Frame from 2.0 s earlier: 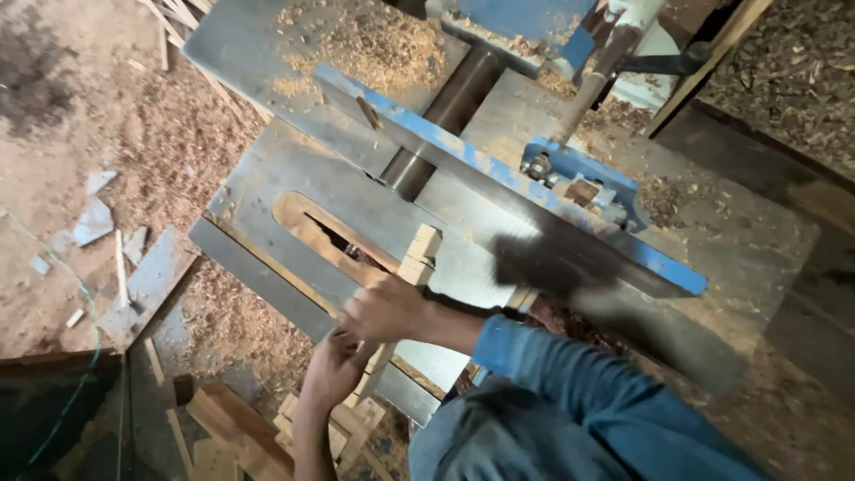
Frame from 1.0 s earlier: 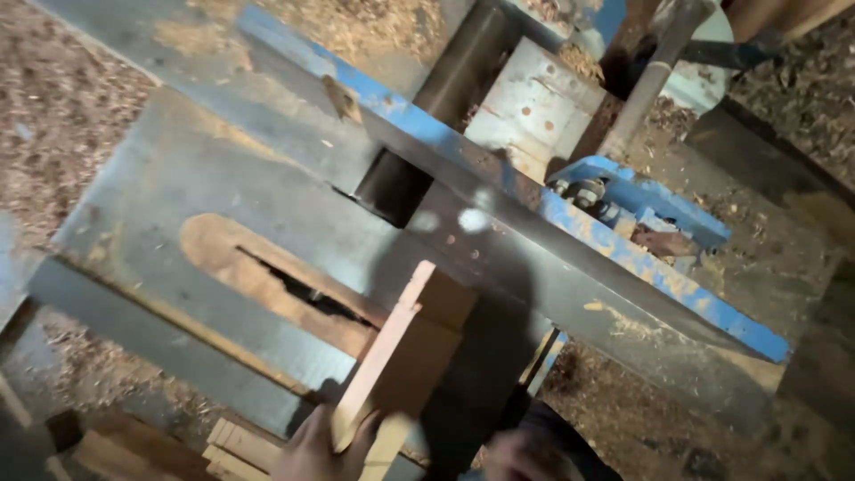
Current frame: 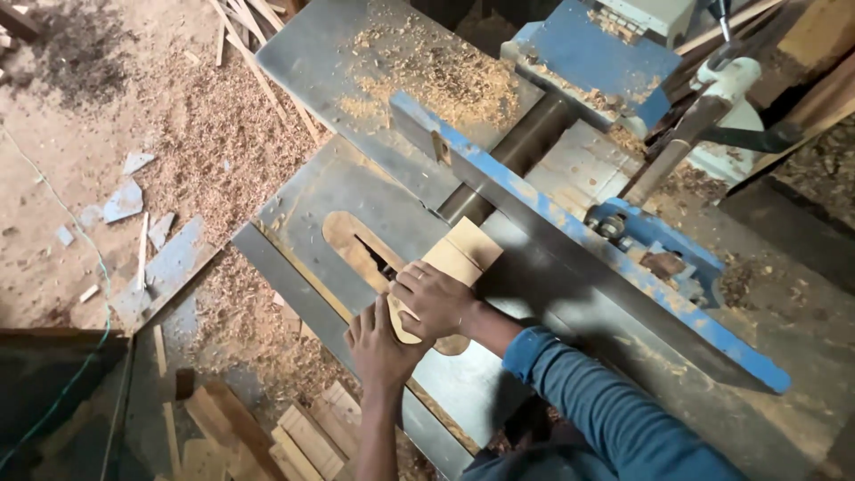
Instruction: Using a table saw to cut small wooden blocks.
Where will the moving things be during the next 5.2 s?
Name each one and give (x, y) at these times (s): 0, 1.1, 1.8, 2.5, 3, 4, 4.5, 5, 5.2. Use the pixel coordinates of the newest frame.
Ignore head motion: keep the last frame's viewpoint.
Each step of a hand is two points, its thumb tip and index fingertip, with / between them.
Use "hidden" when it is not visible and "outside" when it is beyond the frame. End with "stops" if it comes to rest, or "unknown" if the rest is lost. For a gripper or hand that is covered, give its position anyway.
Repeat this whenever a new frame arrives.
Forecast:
pale rectangular wooden block with grooved ends: (436, 286) (413, 266) (331, 250) (445, 289) (431, 263) (340, 251) (437, 290) (413, 280) (411, 274)
left hand: (431, 329)/(380, 293) (418, 311)/(358, 285) (345, 294)/(285, 285) (436, 336)/(391, 296) (426, 308)/(378, 275) (356, 295)/(289, 284) (405, 334)/(395, 306) (399, 314)/(395, 298) (396, 307)/(392, 292)
right hand: (403, 317)/(394, 285) (382, 301)/(377, 276) (316, 298)/(296, 278) (409, 322)/(405, 291) (397, 294)/(391, 267) (315, 303)/(299, 279) (409, 317)/(398, 287) (392, 291)/(394, 273) (390, 286)/(391, 269)

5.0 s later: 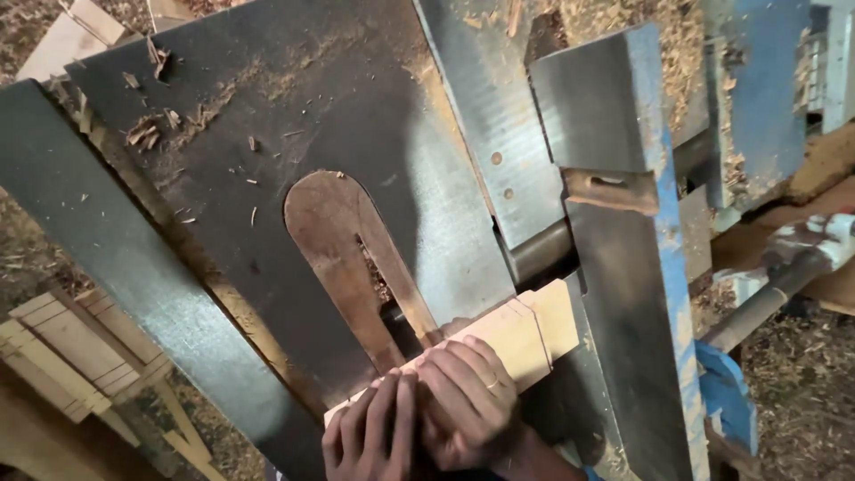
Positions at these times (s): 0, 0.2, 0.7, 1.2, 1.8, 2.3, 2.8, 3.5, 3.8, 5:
pale rectangular wooden block with grooved ends: (454, 373) (457, 366) (454, 348) (452, 328) (429, 311) (286, 361) outside outside outside (505, 405)
left hand: (404, 408)/(399, 373) (403, 399)/(399, 365) (400, 386)/(391, 352) (382, 351)/(383, 333) (362, 351)/(351, 314) (238, 335)/(237, 305) outside outside outside (440, 462)/(412, 430)
right hand: (426, 401)/(430, 357) (427, 394)/(429, 352) (416, 378)/(424, 330) (411, 352)/(417, 313) (391, 356)/(392, 298) outside outside outside outside outside/(459, 434)

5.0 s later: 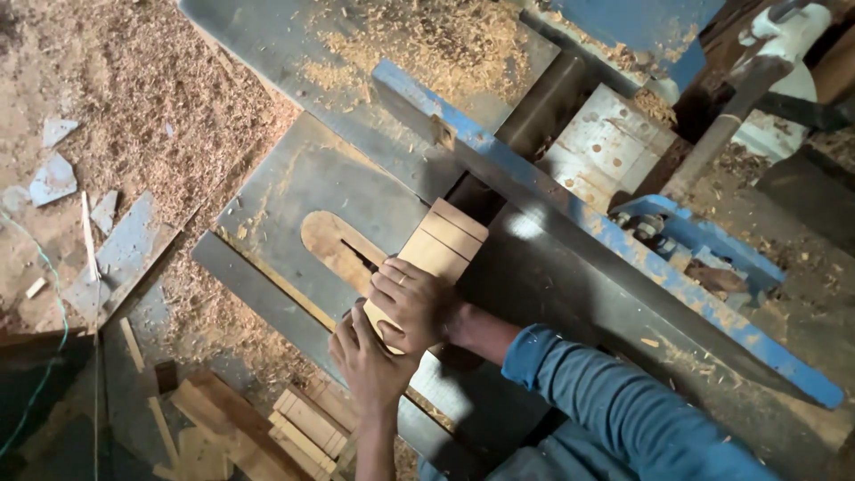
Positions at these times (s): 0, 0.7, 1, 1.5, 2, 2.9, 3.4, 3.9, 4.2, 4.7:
pale rectangular wooden block with grooved ends: (419, 281) (380, 267) (314, 239) (329, 323) (425, 397) (432, 405) (466, 462) (506, 419) (491, 388) (435, 314)
left hand: (398, 332)/(356, 304) (376, 316)/(320, 299) (330, 287)/(264, 282) (349, 381)/(290, 369) (453, 450)/(383, 448) (463, 464)/(392, 462) outside (484, 468)/(434, 421) (477, 431)/(431, 402) (420, 353)/(398, 324)
right hand: (382, 327)/(373, 293) (348, 315)/(335, 276) (296, 293)/(273, 263) (294, 388)/(290, 372) (518, 448)/(509, 431) outside/(694, 447) outside outside (452, 425)/(441, 394) (411, 343)/(396, 310)

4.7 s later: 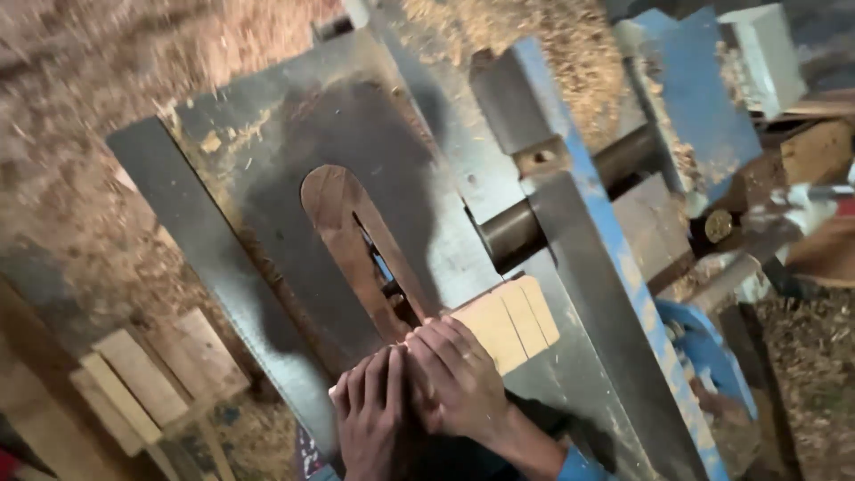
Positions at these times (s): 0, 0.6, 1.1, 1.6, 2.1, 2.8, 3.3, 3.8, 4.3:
pale rectangular wooden block with grooved ends: (452, 351) (431, 310) (427, 298) (421, 290) (417, 280) (407, 228) (402, 371) (488, 370) (456, 323)
left hand: (409, 387)/(394, 346) (392, 348)/(388, 321) (385, 342)/(379, 312) (378, 331)/(370, 297) (369, 326)/(360, 286) (376, 285)/(329, 231) (385, 429)/(326, 393) (440, 411)/(426, 370) (415, 358)/(409, 338)
right hand: (416, 380)/(413, 334) (400, 314)/(403, 288) (390, 307)/(393, 275) (387, 302)/(384, 267) (384, 303)/(379, 259) (352, 268)/(349, 236) (344, 440)/(341, 396) (453, 405)/(450, 366) (426, 333)/(427, 308)

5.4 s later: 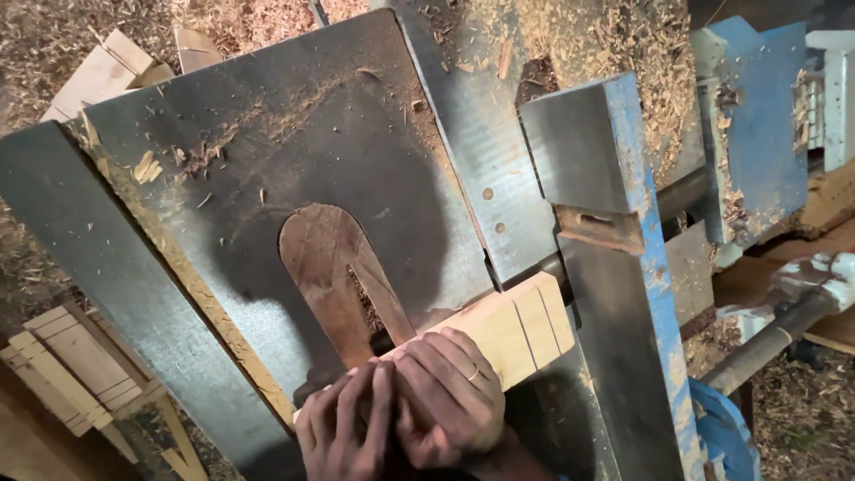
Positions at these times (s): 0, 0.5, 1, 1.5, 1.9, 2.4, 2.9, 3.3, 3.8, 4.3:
pale rectangular wooden block with grooved ends: (441, 365) (436, 355) (440, 361) (446, 321) (335, 375) outside outside outside (470, 480) (469, 465)
left hand: (388, 399)/(379, 362) (389, 396)/(375, 353) (383, 404)/(369, 351) (393, 371)/(344, 317) (278, 414)/(237, 371) outside outside outside outside/(415, 462) outside/(414, 448)
right hand: (406, 395)/(408, 351) (402, 396)/(402, 344) (397, 398)/(397, 350) (377, 371)/(381, 327) outside/(287, 445) outside outside outside outside/(447, 475) outside/(440, 457)

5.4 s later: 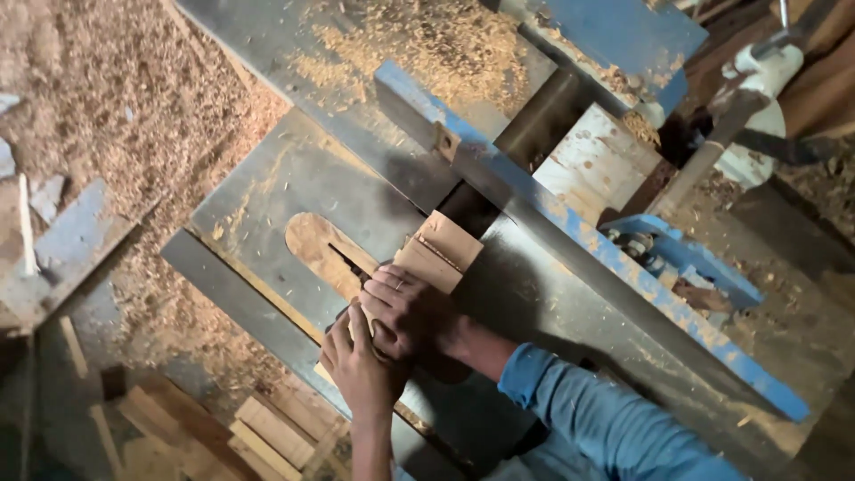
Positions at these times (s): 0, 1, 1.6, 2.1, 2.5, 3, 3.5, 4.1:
pale rectangular wooden block with grooved ends: (401, 298) (315, 302) (422, 337) (397, 315) (387, 303) (378, 290) (376, 285) (356, 262)
left hand: (385, 326)/(356, 299) (327, 331)/(266, 311) (407, 374)/(383, 340) (392, 340)/(380, 321) (382, 328)/(369, 309) (368, 318)/(356, 295) (366, 314)/(348, 291) (353, 288)/(312, 264)
right hand: (377, 325)/(364, 294) (302, 340)/(295, 315) (401, 368)/(390, 331) (379, 325)/(375, 297) (372, 315)/(365, 286) (361, 300)/(351, 272) (359, 300)/(345, 269) (328, 282)/(317, 256)

